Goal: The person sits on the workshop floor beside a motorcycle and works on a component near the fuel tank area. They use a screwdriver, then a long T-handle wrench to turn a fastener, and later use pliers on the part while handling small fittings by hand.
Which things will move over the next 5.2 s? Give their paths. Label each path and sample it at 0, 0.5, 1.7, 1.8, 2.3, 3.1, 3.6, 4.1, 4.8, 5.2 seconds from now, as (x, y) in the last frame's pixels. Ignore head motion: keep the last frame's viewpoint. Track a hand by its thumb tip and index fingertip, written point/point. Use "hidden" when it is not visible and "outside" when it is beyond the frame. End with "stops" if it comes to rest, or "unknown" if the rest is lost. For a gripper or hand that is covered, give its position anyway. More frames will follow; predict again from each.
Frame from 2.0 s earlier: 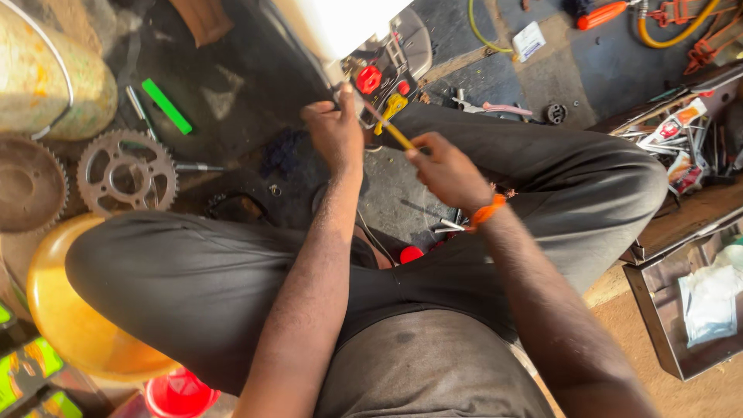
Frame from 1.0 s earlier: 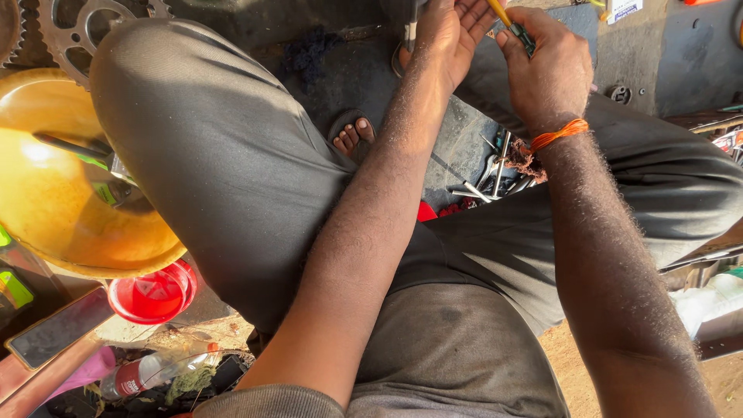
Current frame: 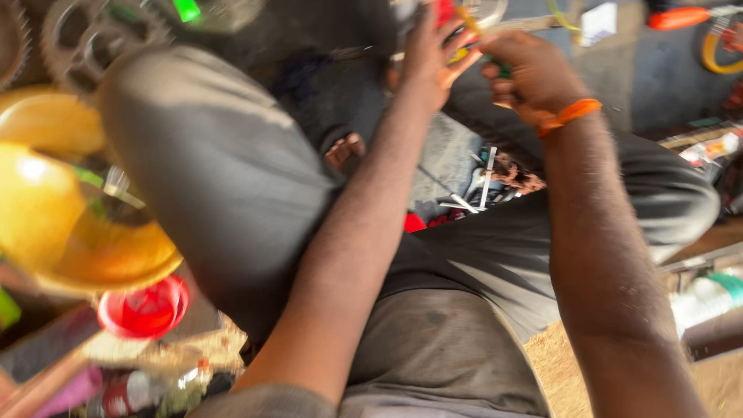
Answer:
yellow and green screwdriver: (476, 33) outside hidden hidden hidden hidden hidden hidden hidden hidden
long steel T-handle wrench: (488, 179) (488, 179) (542, 229) (541, 223) (535, 194) (517, 107) (504, 98) (508, 100) (506, 95) (507, 88)
left hand: outside (424, 23)/(441, 58) (252, 89)/(215, 53) (324, 91)/(290, 59) (429, 22)/(440, 29) outside unknown
right hand: (487, 43)/(487, 50) (737, 236)/(723, 236) (477, 198)/(484, 195) (513, 194)/(518, 192) (678, 246)/(660, 240) (546, 148)/(549, 140) (538, 138)/(546, 121) (564, 114)/(528, 135) (534, 135)/(549, 121) (534, 124)/(544, 134)

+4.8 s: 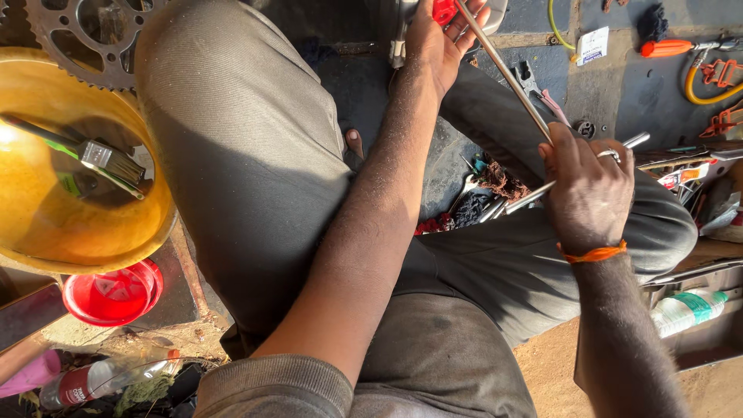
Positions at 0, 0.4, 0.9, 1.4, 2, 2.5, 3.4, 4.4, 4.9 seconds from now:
long steel T-handle wrench: (525, 102) (522, 98) (514, 101) (475, 142) (446, 126) (445, 126) (446, 131) (452, 120) (441, 126)
left hand: outside outside outside (438, 37)/(447, 43) (424, 21)/(435, 22) outside/(453, 19) outside/(453, 16) outside outside/(385, 15)
right hand: (543, 146)/(558, 133) (544, 136)/(552, 146) (536, 145)/(535, 151) (502, 211)/(513, 209) (455, 181)/(467, 178) (436, 185)/(464, 155) (450, 178)/(436, 170) (450, 192)/(470, 160) (456, 197)/(470, 152)

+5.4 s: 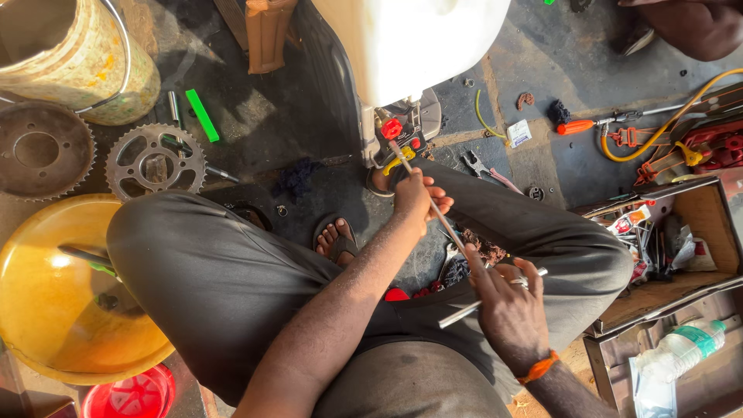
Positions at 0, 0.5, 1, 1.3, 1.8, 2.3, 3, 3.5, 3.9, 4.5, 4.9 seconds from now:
long steel T-handle wrench: (446, 225) (447, 210) (441, 195) (448, 199) (451, 201) (448, 199) (453, 205) (454, 210) (452, 208) (449, 206) (452, 199)
left hand: (415, 169)/(430, 180) (411, 157)/(434, 165) (450, 185)/(466, 201) (451, 186)/(464, 203) (444, 175)/(458, 192) (438, 170)/(453, 187) (433, 163)/(446, 180) (428, 159)/(441, 175) (426, 155)/(440, 171) (421, 151)/(434, 167) (424, 148)/(438, 163)
right hand: (477, 283)/(471, 245) (490, 274)/(473, 233) (500, 268)/(448, 281) (534, 281)/(526, 245) (483, 304)/(469, 276) (524, 292)/(506, 250) (520, 293)/(509, 250) (525, 285)/(530, 247) (516, 285)/(517, 245) (464, 322)/(446, 295) (492, 270)/(514, 239)

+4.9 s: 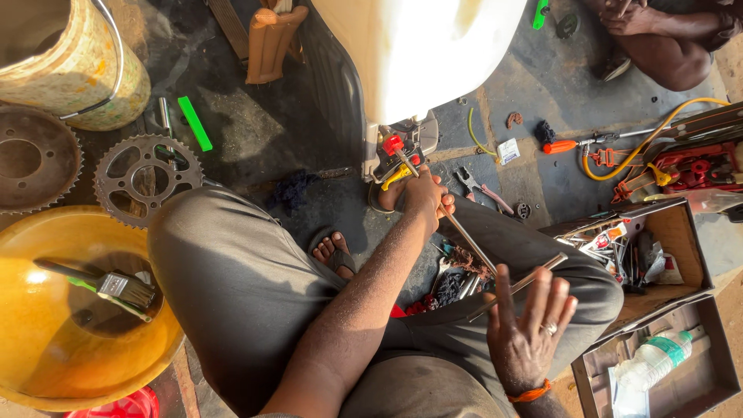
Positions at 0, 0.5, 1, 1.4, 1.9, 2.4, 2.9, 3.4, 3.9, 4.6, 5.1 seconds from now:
left hand: (423, 167)/(436, 182) (413, 166)/(431, 179) (412, 166)/(431, 179) (411, 164)/(430, 178) (380, 147)/(404, 150) (382, 136)/(401, 143) (393, 124)/(400, 137) (392, 126)/(398, 139) (385, 136)/(406, 150) (412, 157)/(435, 181) (414, 156)/(437, 181)
right hand: (496, 294)/(519, 266) (522, 288)/(555, 265) (505, 302)/(531, 277) (516, 301)/(528, 287) (507, 281)/(480, 281) (497, 283)/(476, 278) (489, 270)/(461, 272) (485, 270)/(472, 280) (473, 277)/(481, 272) (474, 342)/(466, 298) (494, 326)/(500, 287)

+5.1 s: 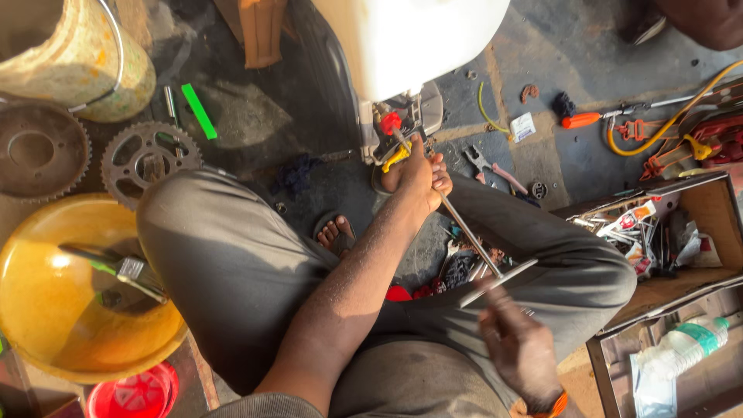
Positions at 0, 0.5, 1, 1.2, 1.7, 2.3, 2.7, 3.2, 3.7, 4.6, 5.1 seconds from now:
long steel T-handle wrench: (448, 207) (449, 208) (454, 205) (452, 204) (453, 207) (440, 199) (473, 200) (504, 194) (488, 144) (485, 124) (485, 124)
red plastic knob: (391, 122) (391, 122) (391, 122) (391, 122) (391, 122) (392, 123) (395, 124) (410, 147) hidden hidden hidden
pink-handled pliers: (489, 167) (489, 167) (489, 167) (489, 167) (489, 167) (489, 167) (489, 167) (489, 167) (489, 167) (481, 162) (483, 140)
left hand: (414, 134)/(438, 159) (414, 136)/(438, 161) (414, 135)/(437, 159) (417, 134)/(441, 160) (415, 136)/(439, 161) (374, 113)/(402, 116) (387, 102)/(397, 112) (401, 125)/(413, 132) (392, 200)/(385, 203) (380, 200)/(380, 203) (373, 164)/(373, 172)
right hand: (490, 308)/(495, 268) (500, 298)/(520, 257) (517, 299)/(556, 255) (497, 313)/(502, 273) (569, 263)/(575, 250) (463, 240)/(449, 226) (492, 248)/(477, 234) (507, 204)/(495, 201) (477, 150)/(477, 160) (471, 175)/(490, 152) (468, 140)/(485, 115)

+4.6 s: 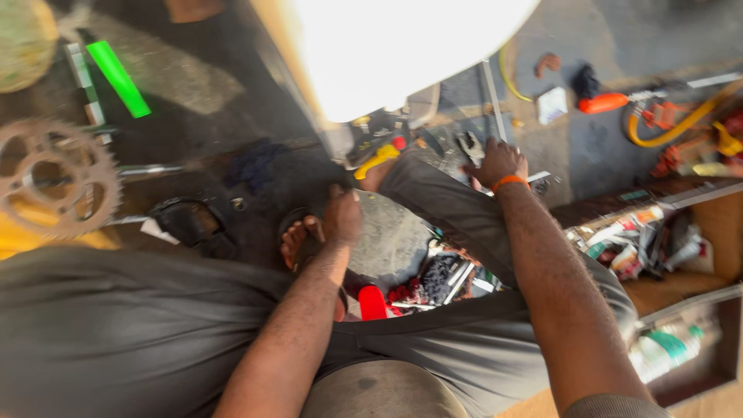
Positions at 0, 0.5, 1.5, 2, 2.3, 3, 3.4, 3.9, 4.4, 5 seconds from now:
pink-handled pliers: (476, 156) (475, 142) (363, 210) (367, 206) (359, 199) (379, 195) (364, 196) (372, 193) (363, 188) (354, 196)
left hand: (355, 194)/(355, 196) (345, 161)/(345, 169) (396, 137)/(411, 139) (395, 132)/(412, 136) (394, 132)/(417, 138) (398, 121)/(418, 145) (416, 125)/(427, 139) (402, 128)/(420, 142) (408, 118)/(422, 134) (405, 122)/(421, 133)
right hand: (463, 168)/(489, 141) (463, 132)/(488, 101) (392, 196)/(390, 185) (394, 182)/(393, 186) (403, 167)/(398, 193) (412, 197)/(417, 176) (420, 193)/(424, 190) (414, 190)/(408, 196) (399, 210)/(428, 180) (422, 174)/(390, 192)

